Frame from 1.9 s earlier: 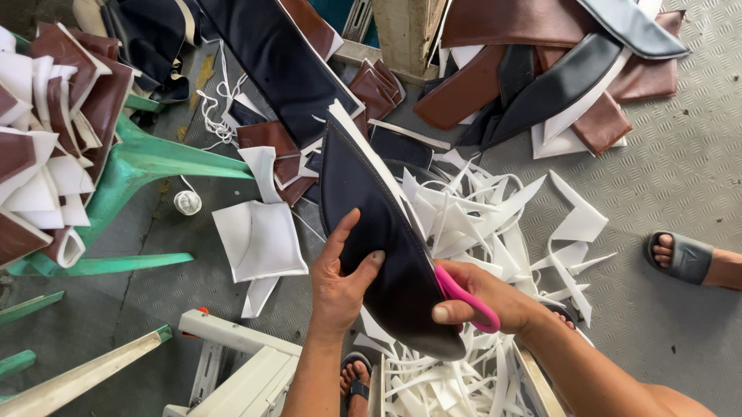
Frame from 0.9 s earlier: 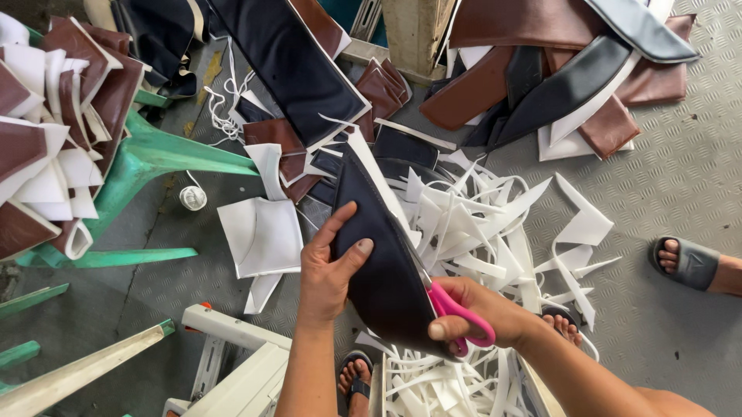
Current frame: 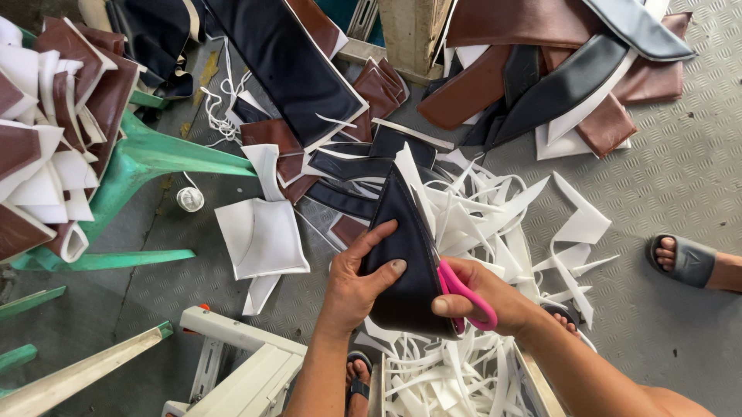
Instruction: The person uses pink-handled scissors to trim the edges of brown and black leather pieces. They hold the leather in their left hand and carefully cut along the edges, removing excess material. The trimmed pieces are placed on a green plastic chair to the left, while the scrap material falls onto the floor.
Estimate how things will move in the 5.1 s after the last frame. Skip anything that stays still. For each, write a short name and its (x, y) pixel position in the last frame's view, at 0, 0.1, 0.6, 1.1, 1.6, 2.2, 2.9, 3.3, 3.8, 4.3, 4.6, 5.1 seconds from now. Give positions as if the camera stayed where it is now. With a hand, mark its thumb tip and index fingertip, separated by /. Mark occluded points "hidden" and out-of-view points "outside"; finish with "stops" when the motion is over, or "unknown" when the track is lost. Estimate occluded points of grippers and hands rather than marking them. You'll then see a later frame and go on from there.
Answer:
pink-handled scissors: (445, 273) (444, 273) (437, 281) (438, 270) (437, 272) (539, 203) stops
curved black leather piece: (406, 257) (406, 257) (399, 280) (404, 278) (398, 270) (451, 260) stops
left hand: (403, 265)/(398, 227) (401, 263)/(396, 225) (397, 255)/(395, 221) (403, 259)/(402, 223) (398, 263)/(400, 227) (418, 279)/(413, 279) (420, 276)/(420, 274) stops
right hand: (437, 306)/(418, 290) (433, 306)/(416, 290) (432, 314)/(405, 288) (439, 305)/(419, 289) (432, 307)/(431, 298) (504, 213)/(505, 205) (505, 212)/(510, 203) stops

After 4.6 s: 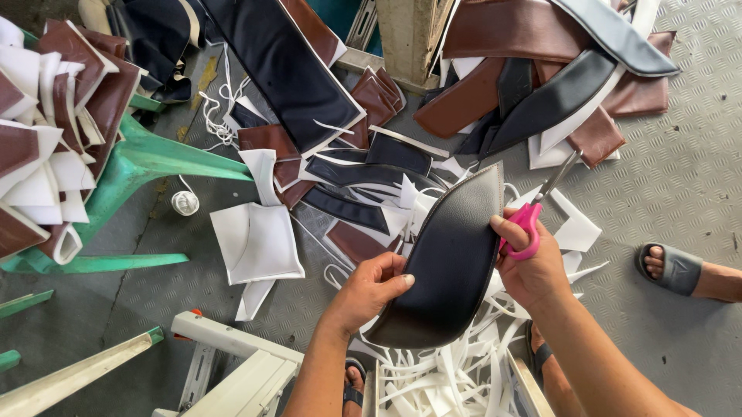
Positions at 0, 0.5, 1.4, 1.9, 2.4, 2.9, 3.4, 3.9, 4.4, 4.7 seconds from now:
pink-handled scissors: (532, 208) (531, 209) (581, 208) (646, 244) (676, 293) (570, 257) (510, 230) (451, 259) (502, 243) (487, 256)
curved black leather piece: (444, 262) (443, 262) (485, 314) (555, 111) stops
fan-shaped brown leather piece: (355, 243) (355, 243) (355, 243) (355, 243) (355, 243) (359, 262) (366, 330) (371, 285) (361, 338) (365, 306)
left hand: (411, 279)/(410, 277) (411, 278)/(412, 275) (491, 281)/(490, 257) (388, 214)/(372, 216) (364, 259)/(361, 269) (364, 261)/(359, 256) (334, 296)/(340, 258) (379, 261)/(378, 240) (299, 268)/(347, 240) (315, 274)/(374, 232)
right hand: (498, 219)/(504, 210) (499, 219)/(504, 210) (536, 211)/(552, 197) (604, 259)/(602, 243) (634, 314)/(630, 289) (531, 281)/(530, 259) (493, 245)/(471, 228) (424, 285)/(434, 256) (464, 256)/(457, 227) (443, 266)/(457, 249)

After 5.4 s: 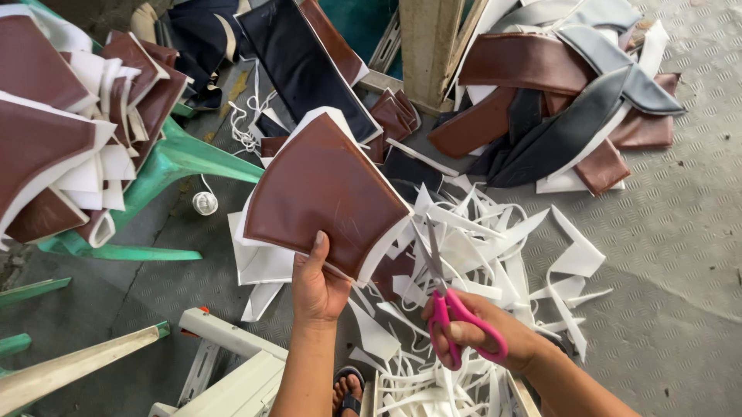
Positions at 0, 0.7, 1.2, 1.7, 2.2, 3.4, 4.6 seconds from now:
pink-handled scissors: (444, 299) (448, 294) (447, 290) (448, 290) (452, 286) (464, 271) (470, 262)
fan-shaped brown leather piece: (327, 197) (346, 199) (349, 203) (357, 212) (367, 223) (385, 239) (392, 257)
left hand: (323, 233)/(322, 209) (339, 242)/(344, 224) (353, 251)/(352, 231) (361, 260)/(359, 241) (368, 269)/(366, 241) (383, 283)/(380, 246) (384, 299)/(387, 265)
right hand: (454, 329)/(428, 316) (456, 326)/(432, 311) (445, 320)/(435, 312) (448, 323)/(435, 313) (445, 313)/(432, 302) (460, 289)/(433, 289) (464, 280)/(444, 273)

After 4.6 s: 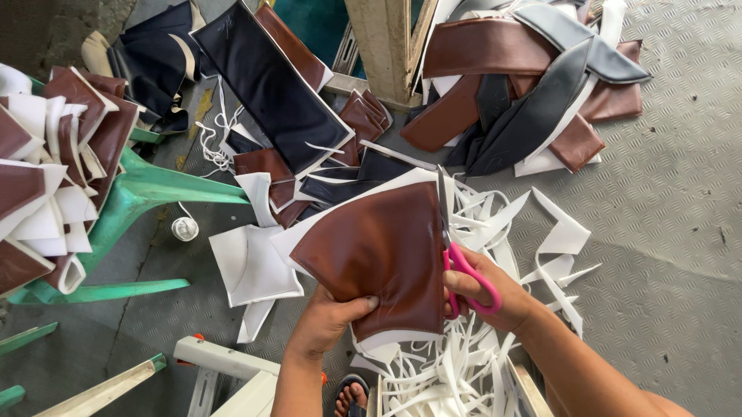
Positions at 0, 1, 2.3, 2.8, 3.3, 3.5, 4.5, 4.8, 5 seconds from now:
pink-handled scissors: (451, 253) (509, 219) (411, 301) (413, 300) (414, 295) (415, 292) (427, 268) (434, 260) (438, 258)
fan-shaped brown leather piece: (377, 257) (392, 219) (334, 240) (335, 243) (338, 236) (340, 236) (361, 242) (366, 243) (367, 245)
left hand: (373, 300)/(373, 265) (316, 258)/(346, 238) (367, 256)/(362, 245) (365, 258)/(360, 246) (375, 266)/(372, 251) (378, 266)/(375, 252) (397, 283)/(399, 275) (402, 292)/(404, 283) (403, 297)/(404, 285)
right hand: (446, 272)/(428, 267) (470, 234)/(472, 217) (416, 334)/(400, 317) (409, 332)/(406, 320) (417, 318)/(406, 316) (413, 315)/(405, 313) (428, 288)/(417, 285) (438, 280)/(424, 279) (440, 278)/(430, 278)

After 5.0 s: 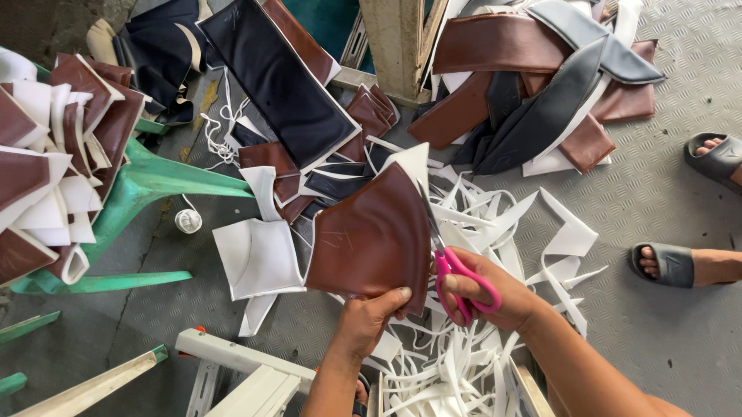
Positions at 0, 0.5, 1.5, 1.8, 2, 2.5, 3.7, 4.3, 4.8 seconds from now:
pink-handled scissors: (443, 255) (451, 256) (457, 256) (464, 250) (464, 249) (454, 264) (412, 307) stops
fan-shaped brown leather piece: (371, 240) (369, 247) (373, 257) (360, 239) (361, 235) (352, 206) (329, 222) stops
left hand: (405, 293)/(407, 281) (392, 302)/(394, 297) (382, 321)/(385, 309) (359, 304)/(366, 278) (349, 294)/(356, 269) (305, 252)/(312, 243) (330, 260)/(331, 242) stops
right hand: (444, 276)/(434, 275) (451, 277)/(441, 272) (459, 285)/(443, 271) (456, 278)/(454, 270) (457, 273)/(453, 269) (449, 300)/(443, 286) (407, 348)/(412, 325) stops

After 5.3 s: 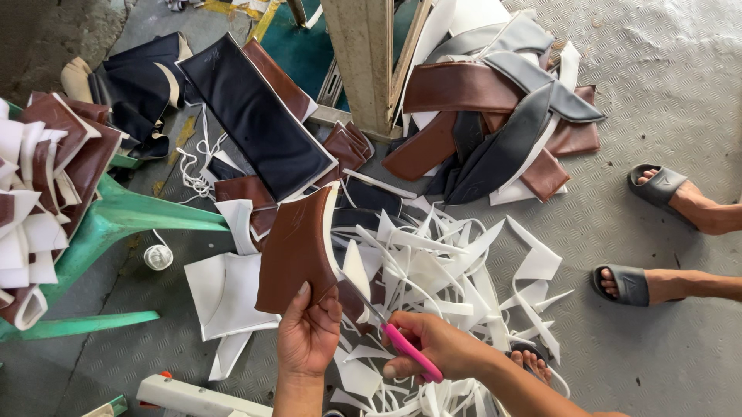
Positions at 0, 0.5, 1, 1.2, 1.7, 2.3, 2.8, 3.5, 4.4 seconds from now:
pink-handled scissors: (388, 330) (390, 331) (391, 319) (394, 322) (401, 305) (405, 303) (410, 285) (410, 303) (407, 306)
fan-shaped brown leather piece: (299, 249) (298, 250) (265, 247) (266, 249) (287, 258) (288, 258) (291, 258) (291, 265) (287, 264)
left hand: (305, 288)/(310, 271) (305, 288)/(310, 271) (304, 272)/(292, 258) (307, 271)/(298, 258) (324, 272)/(323, 262) (324, 273)/(326, 265) (328, 273)/(326, 264) (325, 276)/(322, 266) (321, 283)/(314, 269)
right hand: (386, 371)/(391, 350) (386, 371)/(392, 349) (388, 367)/(394, 343) (390, 362)/(396, 340) (394, 342)/(400, 324) (394, 339)/(401, 323) (400, 319)/(405, 299) (405, 329)/(407, 312) (397, 328)/(399, 316)

